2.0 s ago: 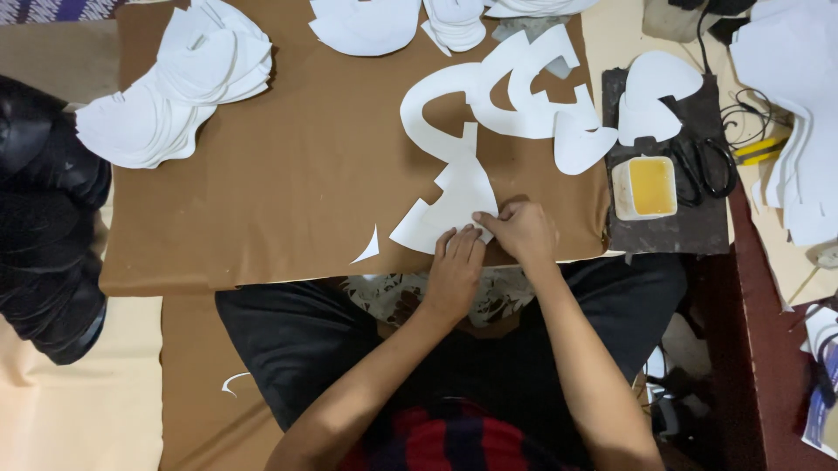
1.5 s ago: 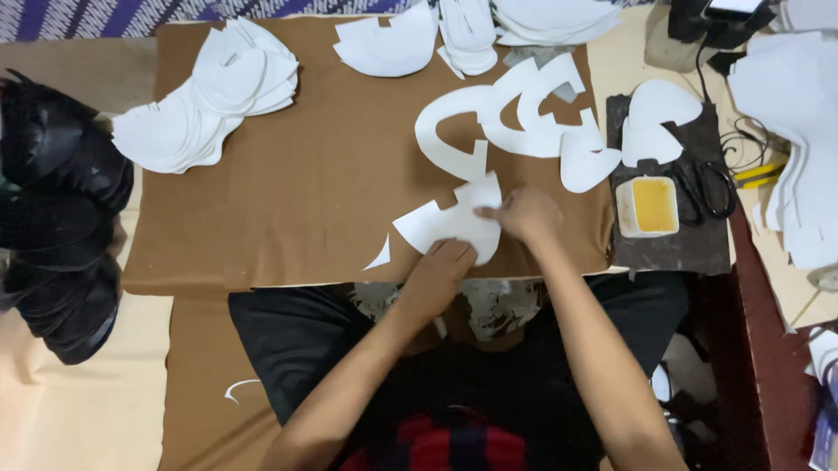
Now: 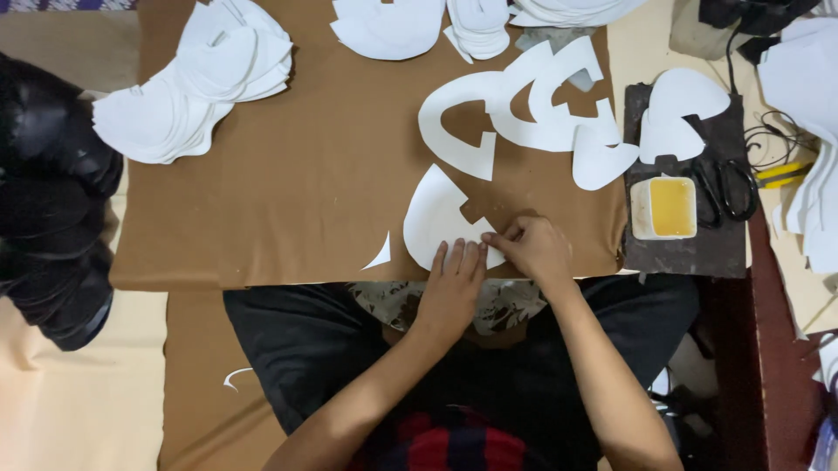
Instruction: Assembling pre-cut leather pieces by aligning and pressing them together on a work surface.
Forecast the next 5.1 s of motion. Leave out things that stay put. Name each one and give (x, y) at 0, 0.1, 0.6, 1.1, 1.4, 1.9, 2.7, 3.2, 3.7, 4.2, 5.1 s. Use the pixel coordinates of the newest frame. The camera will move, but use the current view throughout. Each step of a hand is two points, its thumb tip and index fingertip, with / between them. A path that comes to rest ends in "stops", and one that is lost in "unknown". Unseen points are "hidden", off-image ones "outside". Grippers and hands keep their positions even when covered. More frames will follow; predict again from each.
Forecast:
white notched half-oval leather panel: (443, 222) (442, 221) (443, 225) (457, 238) (456, 236) (375, 13) (389, 29) stops
white U-shaped leather piece: (432, 123) (432, 123) (432, 123) (432, 123) (432, 123) (432, 123) (461, 126) (395, 192) (483, 239) (476, 256) (475, 250)
small white notched leather insert: (600, 161) (600, 161) (600, 161) (600, 161) (600, 161) (600, 161) (610, 153) (477, 207) (490, 212) stops
left hand: (475, 279)/(484, 249) (475, 280)/(483, 250) (484, 276)/(484, 251) (431, 225)/(409, 204) (427, 219)/(409, 213) (357, 50)/(351, 54) (450, 147)/(447, 152) (408, 187)/(395, 183) (474, 222)/(464, 204) (478, 239)/(463, 220) (467, 234)/(445, 224)
right hand: (484, 237)/(504, 243) (484, 234)/(503, 242) (468, 221)/(490, 223) (513, 210)/(529, 228) (520, 212)/(533, 228) (521, 206)/(532, 223) (578, 171)/(596, 162) (453, 242)/(456, 229) (505, 230)/(513, 216) (486, 251)/(499, 220) (494, 241)/(505, 230)

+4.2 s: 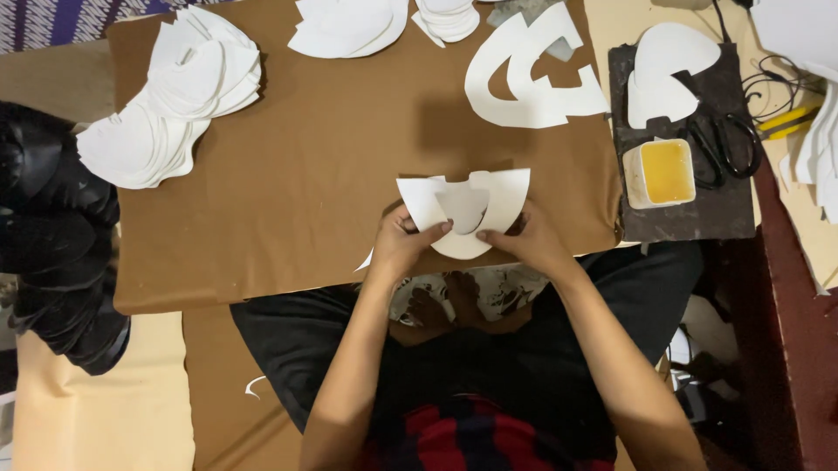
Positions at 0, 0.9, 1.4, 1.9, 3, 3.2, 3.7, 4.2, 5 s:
white U-shaped leather piece: (462, 245) (463, 238) (462, 236) (452, 229) (443, 222) (443, 222) (454, 225) stops
small white notched leather insert: (463, 207) (463, 207) (463, 207) (449, 201) (448, 198) (446, 197) (456, 202) stops
left hand: (460, 227)/(446, 209) (451, 223)/(429, 215) (451, 221)/(427, 204) (493, 277)/(475, 239) (484, 246)/(478, 221) (488, 247)/(479, 223) (483, 259)/(475, 244) (476, 256)/(475, 239) (492, 251)/(483, 229)
right hand: (471, 238)/(482, 205) (479, 227)/(490, 214) (477, 222)/(494, 219) (471, 224)/(488, 218) (490, 215)/(490, 200) (487, 223)/(489, 211) (485, 220)/(492, 217) (500, 243)/(504, 239) (493, 218)/(498, 197)

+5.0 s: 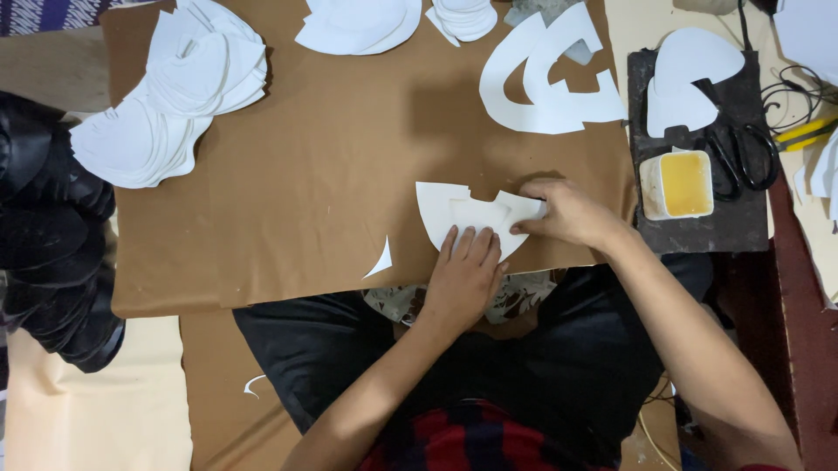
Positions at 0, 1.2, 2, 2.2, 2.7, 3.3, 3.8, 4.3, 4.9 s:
white U-shaped leather piece: (469, 230) (470, 233) (478, 251) (478, 254) (470, 245) (470, 242) (469, 244) (472, 243) (463, 233)
left hand: (507, 260)/(499, 237) (533, 268)/(512, 231) (478, 237)/(493, 227) (482, 237)/(489, 229) (467, 274)/(476, 259) (482, 285)/(478, 262) (497, 277)/(488, 250) (476, 280)/(489, 250) (499, 266)/(507, 231)
right hand: (510, 227)/(514, 205) (494, 197)/(514, 192) (507, 219)/(531, 215) (497, 228)/(522, 224) (484, 248)/(508, 244) (476, 250)/(503, 256) (505, 222)/(530, 223) (508, 206)/(529, 193) (491, 200)/(508, 181)

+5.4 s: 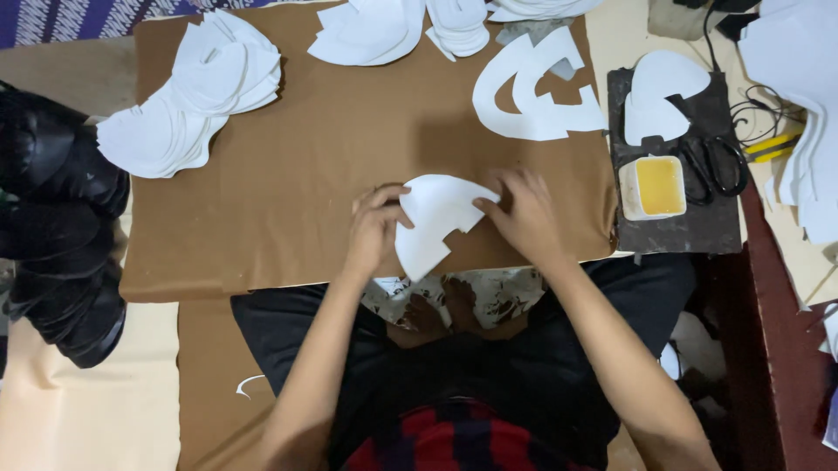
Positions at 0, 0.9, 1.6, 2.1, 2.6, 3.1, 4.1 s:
white U-shaped leather piece: (436, 199) (446, 187) (444, 184) (447, 184) stops
small white notched leather insert: (443, 218) (456, 212) stops
left hand: (401, 211)/(414, 228) (479, 257)/(471, 216) (482, 267)/(469, 216) (446, 221)/(443, 182) (454, 220)/(452, 190) (449, 230)/(471, 212) (445, 230)/(466, 226)
right hand: (477, 205)/(490, 178) (470, 198)/(479, 199) (456, 186)/(466, 195) (464, 195)/(474, 201) (481, 193)/(492, 181) (483, 205)/(487, 195) (484, 228)/(509, 224)

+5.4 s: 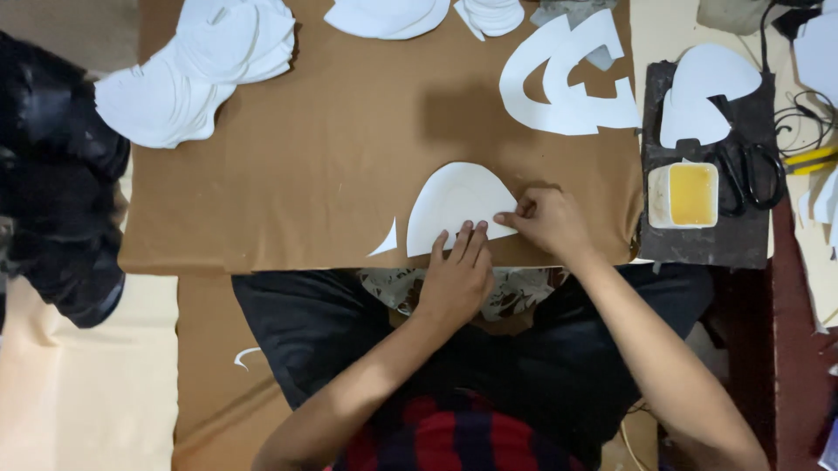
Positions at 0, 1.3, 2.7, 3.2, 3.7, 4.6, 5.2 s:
white U-shaped leather piece: (460, 181) (450, 181) (482, 208) (480, 216) (480, 207) (484, 224) (490, 214)
small white notched leather insert: (462, 205) (458, 207) (482, 236) (477, 250) (477, 232) (483, 256) (486, 239)
left hand: (490, 263)/(486, 240) (501, 259)/(499, 221) (474, 210)/(465, 215) (472, 224)/(455, 234) (473, 265)/(448, 213) (482, 232)/(472, 236) (483, 224)/(472, 218)
right hand: (497, 217)/(517, 215) (472, 185)/(489, 188) (495, 216)/(507, 215) (490, 252)/(504, 250) (495, 263)/(508, 231) (494, 237)/(496, 232) (487, 213)/(499, 202)

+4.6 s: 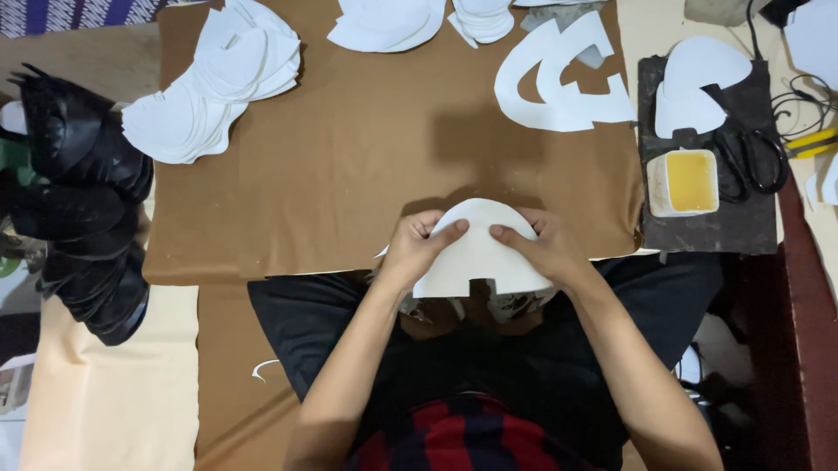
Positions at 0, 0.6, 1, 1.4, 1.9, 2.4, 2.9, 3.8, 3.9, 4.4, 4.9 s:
white U-shaped leather piece: (478, 220) (485, 211) (491, 175) (461, 170) (387, 17) stops
small white notched leather insert: (479, 251) (483, 236) (483, 160) (461, 150) (383, 5) stops
small white notched leather insert: (707, 62) (707, 62) (707, 62) (707, 62) (707, 62) (693, 54) (582, 108) (480, 197) stops
white U-shaped leather piece: (508, 88) (508, 88) (508, 88) (508, 88) (508, 88) (508, 88) (508, 88) (508, 88) (508, 88) (510, 67) (511, 130)
white U-shaped leather piece: (549, 76) (549, 76) (549, 76) (549, 76) (549, 76) (549, 76) (549, 76) (562, 54) (573, 47) (557, 75) outside
left hand: (475, 226)/(467, 231) (478, 221)/(468, 216) (484, 212)/(485, 193) (435, 166)/(428, 156) (414, 107)/(410, 107) (427, 172)/(433, 154) (434, 163)/(440, 151) (472, 193)/(451, 146) (476, 195)/(456, 146) (548, 114)/(491, 74) (508, 85)/(479, 87)
right hand: (488, 230)/(490, 227) (481, 209)/(493, 199) (504, 179)/(519, 173) (474, 199)/(498, 199) (506, 181)/(517, 183) (655, 65)/(719, 52) (569, 124)/(562, 96) (545, 90)/(565, 62) (564, 76)/(576, 56) (574, 71)/(568, 58) (761, 7)/outside

